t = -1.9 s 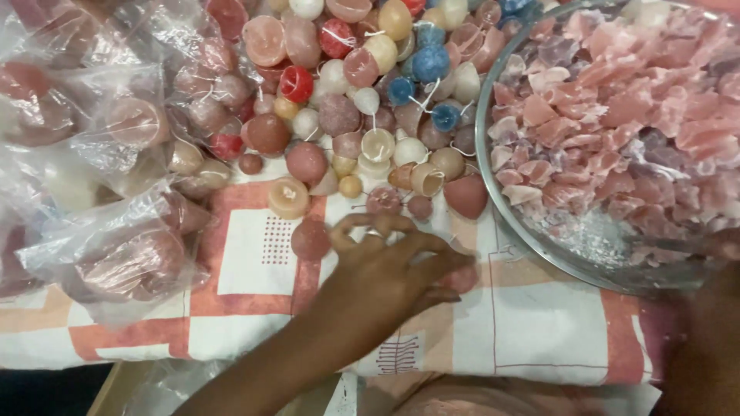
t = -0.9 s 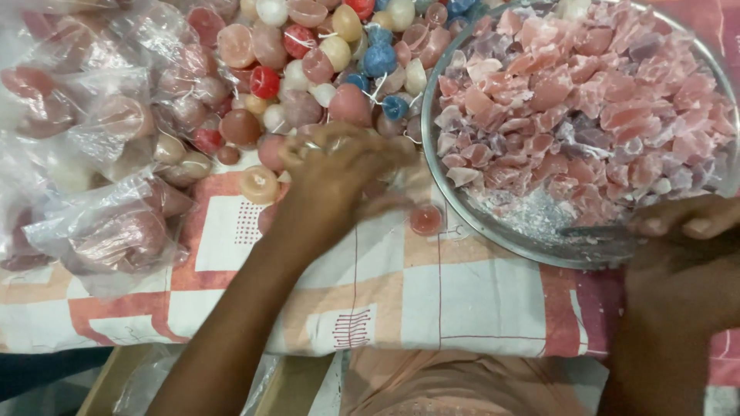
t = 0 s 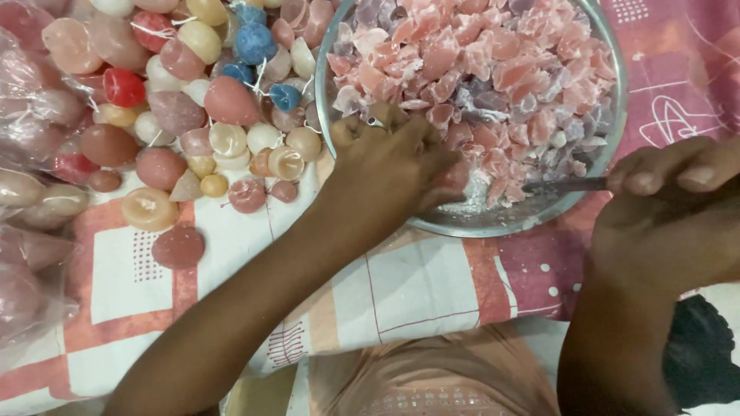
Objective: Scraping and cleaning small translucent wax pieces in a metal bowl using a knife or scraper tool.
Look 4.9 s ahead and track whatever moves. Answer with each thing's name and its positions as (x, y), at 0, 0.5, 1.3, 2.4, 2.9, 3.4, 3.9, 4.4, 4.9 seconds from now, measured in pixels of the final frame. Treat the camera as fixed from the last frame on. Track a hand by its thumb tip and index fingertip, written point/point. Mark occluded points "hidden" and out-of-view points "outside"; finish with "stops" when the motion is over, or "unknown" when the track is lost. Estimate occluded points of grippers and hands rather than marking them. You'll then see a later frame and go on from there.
knife with pale wooden handle: (595, 184) (562, 182) (576, 124) (545, 117) (568, 111) (576, 99) (552, 126) (587, 141) (664, 144)
small translucent pink wax cup: (452, 177) (462, 191) (455, 191) hidden hidden hidden (460, 208) (457, 207) (454, 189)
left hand: (449, 192)/(449, 164) (456, 201)/(467, 171) (450, 203)/(455, 185) (475, 200)/(461, 193) (490, 191)/(459, 188) (485, 186)/(462, 186) (456, 231)/(474, 179) (460, 209)/(460, 179) (455, 206)/(450, 175)
right hand: outside/(688, 213) outside/(672, 163) (690, 104)/(551, 142) (627, 110)/(518, 138) (736, 69)/(564, 123) (724, 68)/(571, 109) (667, 88)/(542, 115) (694, 138)/(557, 174) outside/(649, 169)

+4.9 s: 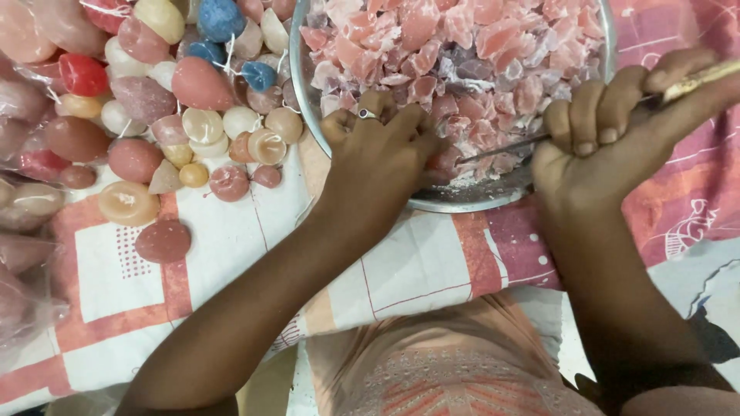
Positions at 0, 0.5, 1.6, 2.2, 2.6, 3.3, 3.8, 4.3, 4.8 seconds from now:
knife with pale wooden handle: (642, 106) (539, 166) (567, 129) (592, 109) (588, 105) (627, 139) (657, 121) (700, 95) (624, 90)
left hand: (441, 179)/(435, 147) (451, 177)/(437, 136) (474, 167)/(462, 153) (475, 166)/(465, 159) (459, 186)/(463, 150) (442, 183)/(447, 149) (441, 201)/(441, 156) (446, 180)/(443, 150) (464, 181)/(463, 153)
right hand: (732, 112)/(627, 132) outside/(678, 176) (707, 165)/(544, 151) (717, 133)/(560, 132) (703, 111)/(560, 128) outside/(678, 116) outside/(736, 73) outside/(699, 65) outside/(586, 102)

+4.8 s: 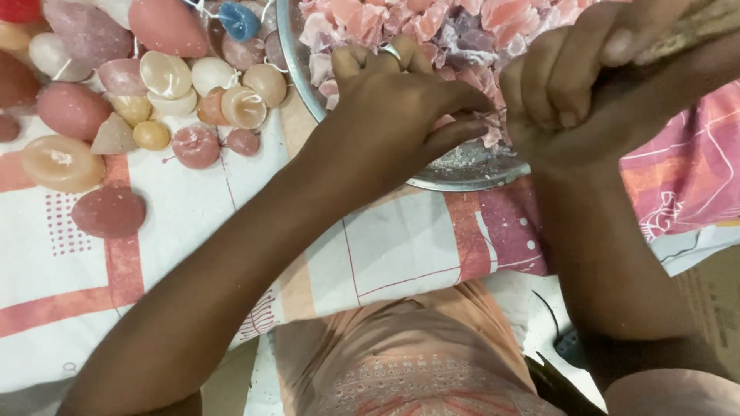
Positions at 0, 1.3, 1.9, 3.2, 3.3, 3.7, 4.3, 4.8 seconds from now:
knife with pale wooden handle: (647, 55) (579, 55) (591, 51) (601, 27) (617, 44) (538, 119) (609, 82) (592, 39)
small translucent pink wax cup: (449, 121) hidden hidden (439, 128) (431, 134) (428, 123) (427, 130) hidden
left hand: (484, 141)/(483, 111) (484, 119)/(452, 122) (479, 117)/(461, 120) (455, 155)/(463, 117) (423, 156)/(447, 115) (427, 142)/(417, 101) (430, 148)/(428, 84) (463, 128)/(448, 114)
right hand: outside/(610, 65) (691, 62)/(541, 93) (705, 55)/(560, 80) outside/(608, 31) outside/(619, 33) outside/(673, 99) (739, 60)/(628, 55) (725, 11)/(573, 58)

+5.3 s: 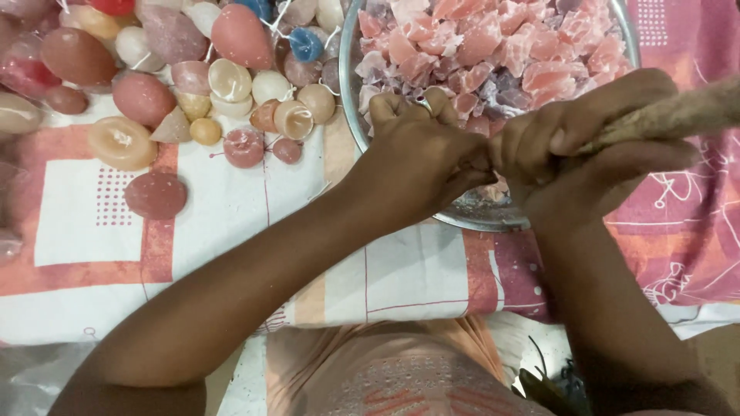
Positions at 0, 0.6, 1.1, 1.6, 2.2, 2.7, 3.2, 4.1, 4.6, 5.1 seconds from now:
knife with pale wooden handle: (601, 139) (615, 156) (608, 197) (640, 165) (642, 153) (633, 148) (627, 134) (566, 173) (588, 169) (584, 181)
small translucent pink wax cup: hidden (460, 175) (479, 172) hidden hidden hidden hidden hidden hidden hidden
left hand: (491, 181)/(480, 169) (480, 203)/(484, 167) (470, 195)/(479, 155) (493, 177)/(497, 154) (514, 174)/(515, 156) (504, 164)/(501, 153) (497, 157)/(491, 149) (440, 179)/(434, 133) (446, 176)/(437, 150) (446, 174)/(448, 139)
right hand: (684, 185)/(578, 135) (738, 197)/(606, 165) outside outside/(660, 159) (737, 166)/(650, 138) (739, 141)/(631, 144) outside/(620, 128) outside/(658, 205) (723, 194)/(632, 197) (697, 219)/(611, 206)

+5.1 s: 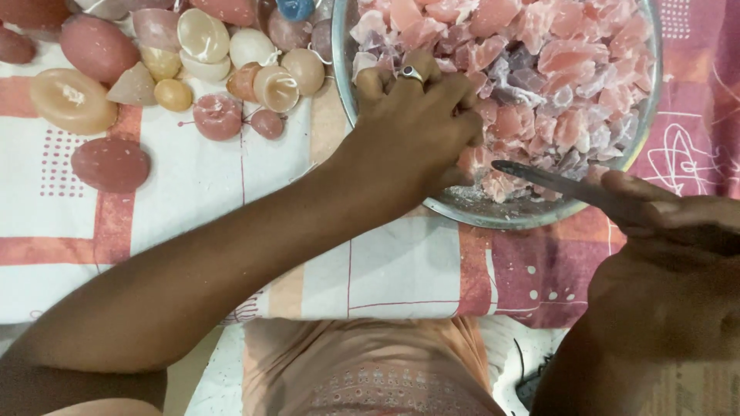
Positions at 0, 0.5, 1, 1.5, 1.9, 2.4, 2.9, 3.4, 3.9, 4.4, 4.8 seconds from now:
knife with pale wooden handle: (607, 202) (585, 180) (637, 172) (646, 174) (665, 161) (691, 245) (718, 217) (705, 206) (737, 220) (730, 235) (679, 206)
left hand: (461, 177)/(469, 140) (504, 184)/(512, 141) (549, 184)/(547, 159) (547, 186)/(546, 163) (515, 187)/(515, 161) (457, 206)/(482, 174) (582, 47)/outside (461, 187)/(492, 142) (509, 175)/(546, 142) (619, 94)/(650, 23) (450, 239)/(475, 184)
right hand: (728, 260)/(631, 232) (703, 224)/(607, 198) (736, 192)/(623, 191) outside/(640, 182) (660, 142)/(679, 135) outside outside outside/(724, 239) outside outside outside/(675, 229)

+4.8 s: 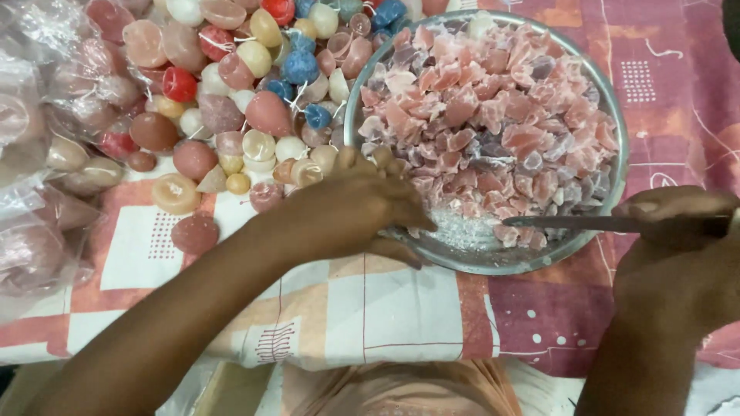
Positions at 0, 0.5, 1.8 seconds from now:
knife with pale wooden handle: (647, 224) (644, 230) (644, 155)
left hand: (417, 269)/(432, 227) (405, 256)/(406, 237) (434, 87)/(434, 36)
right hand: outside/(655, 246) outside/(691, 213) (710, 161)/(686, 151)

